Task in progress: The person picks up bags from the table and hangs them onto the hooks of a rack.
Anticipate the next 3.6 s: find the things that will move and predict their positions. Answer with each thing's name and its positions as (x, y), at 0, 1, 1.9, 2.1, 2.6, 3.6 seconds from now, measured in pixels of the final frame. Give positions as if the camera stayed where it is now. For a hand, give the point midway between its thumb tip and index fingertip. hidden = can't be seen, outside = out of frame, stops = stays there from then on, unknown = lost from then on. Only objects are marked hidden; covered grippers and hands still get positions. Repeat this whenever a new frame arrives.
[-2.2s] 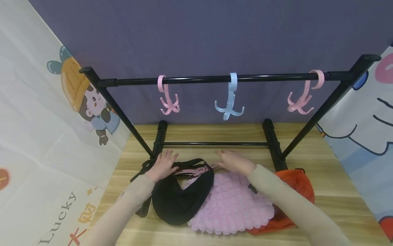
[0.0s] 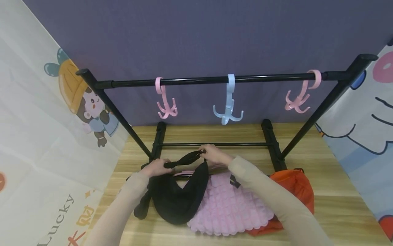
black crescent bag: (180, 200) (181, 193) (178, 190) (178, 189) (180, 178) (178, 149)
left hand: (172, 167) (163, 157) (166, 156) (166, 154) (163, 145) (158, 109)

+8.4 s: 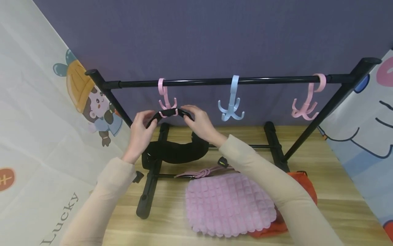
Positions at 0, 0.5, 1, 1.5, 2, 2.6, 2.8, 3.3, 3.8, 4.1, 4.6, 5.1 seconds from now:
left hand: (155, 115) (163, 126) (184, 142) (201, 156) (206, 167) (209, 172) (209, 172) (209, 171) (209, 172) (209, 172) (205, 169) (203, 169)
right hand: (184, 111) (190, 121) (207, 138) (220, 148) (230, 157) (238, 165) (240, 166) (241, 170) (242, 170) (243, 170) (242, 167) (242, 164)

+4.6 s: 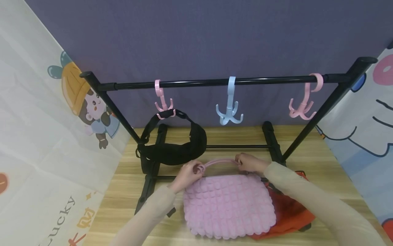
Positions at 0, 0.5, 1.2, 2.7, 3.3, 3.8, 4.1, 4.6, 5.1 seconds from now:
pink quilted handbag: (229, 206) (229, 205) (229, 205) (229, 181) (233, 170) (234, 163) stops
left hand: (203, 170) (201, 170) (199, 170) (204, 149) (206, 137) (206, 129) (207, 125) stops
right hand: (240, 167) (240, 165) (242, 163) (253, 144) (258, 129) (260, 119) (259, 117) (257, 117) (256, 118)

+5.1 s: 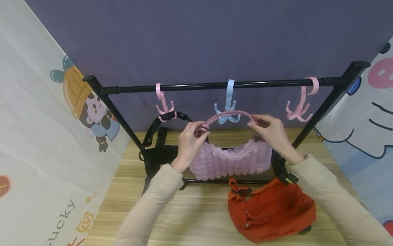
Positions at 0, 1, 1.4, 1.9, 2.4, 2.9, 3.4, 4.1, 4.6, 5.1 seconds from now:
left hand: (209, 128) (209, 131) (210, 133) (212, 133) (210, 135) (212, 141) (227, 164) (243, 181) (247, 188) (247, 190)
right hand: (253, 121) (251, 124) (250, 125) (249, 125) (250, 126) (256, 128) (263, 138) (268, 158) (272, 168) (273, 176)

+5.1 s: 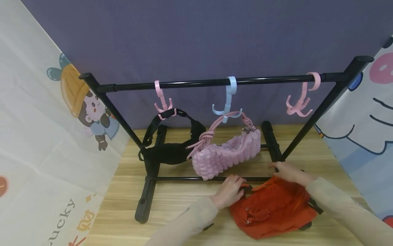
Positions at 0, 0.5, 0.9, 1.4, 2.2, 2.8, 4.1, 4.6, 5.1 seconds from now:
orange waist bag: (272, 206) (272, 206) (272, 206) (271, 207) (271, 208) (271, 208) (270, 205) (268, 197) (276, 190)
left hand: (247, 188) (246, 189) (245, 191) (244, 190) (242, 189) (242, 184) (242, 183) (245, 180) (252, 169)
right hand: (274, 173) (276, 178) (279, 181) (281, 180) (281, 178) (282, 174) (286, 169) (291, 163) (303, 148)

